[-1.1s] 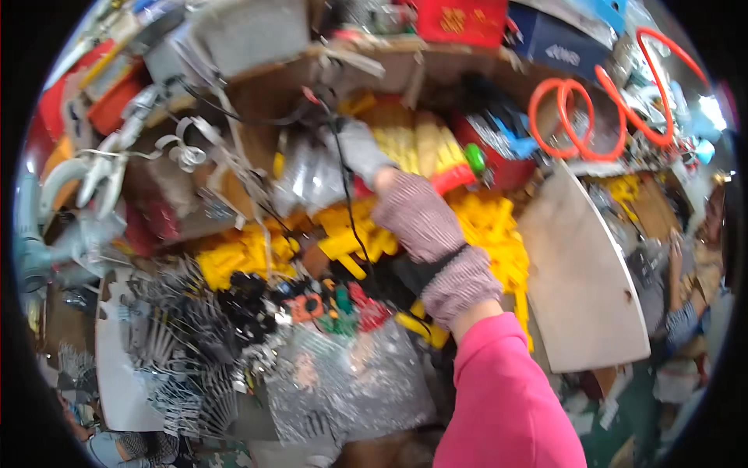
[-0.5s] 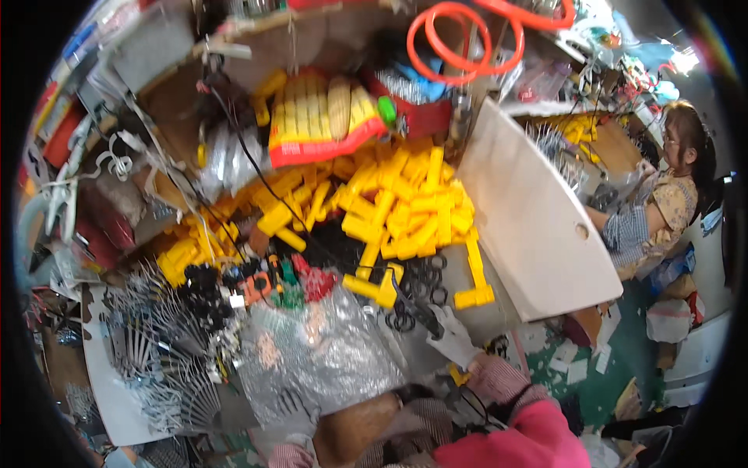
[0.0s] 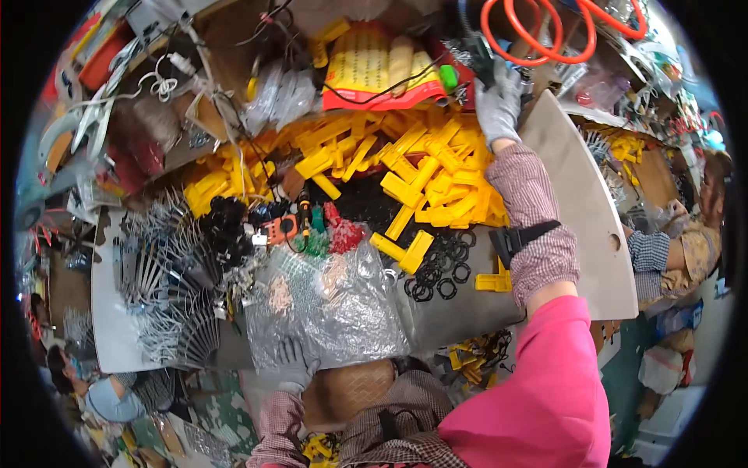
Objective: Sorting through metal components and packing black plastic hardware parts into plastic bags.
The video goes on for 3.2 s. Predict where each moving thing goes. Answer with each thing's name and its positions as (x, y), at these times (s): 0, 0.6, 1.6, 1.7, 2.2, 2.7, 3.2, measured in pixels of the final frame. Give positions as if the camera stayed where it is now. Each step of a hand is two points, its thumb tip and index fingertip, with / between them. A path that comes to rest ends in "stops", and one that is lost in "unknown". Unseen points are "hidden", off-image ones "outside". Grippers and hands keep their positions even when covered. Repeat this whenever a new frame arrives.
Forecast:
dark corded electric screwdriver: (482, 61) (496, 94) stops
heap of yellow plastic parts: (427, 173) (427, 173) (391, 155) (388, 154) (373, 162) (416, 181) (436, 175)
left hand: (318, 360)/(294, 339) (422, 300)/(412, 261) (349, 134)/(366, 114) (352, 139)/(366, 117) (349, 172)/(348, 144) (409, 154)/(409, 136) (422, 234)/(435, 202)
right hand: (478, 81)/(497, 58) (420, 281)/(435, 249) (397, 167)/(405, 130) (396, 161)/(404, 125) (379, 127)/(380, 119) (423, 127)/(420, 118) (489, 294)/(496, 281)

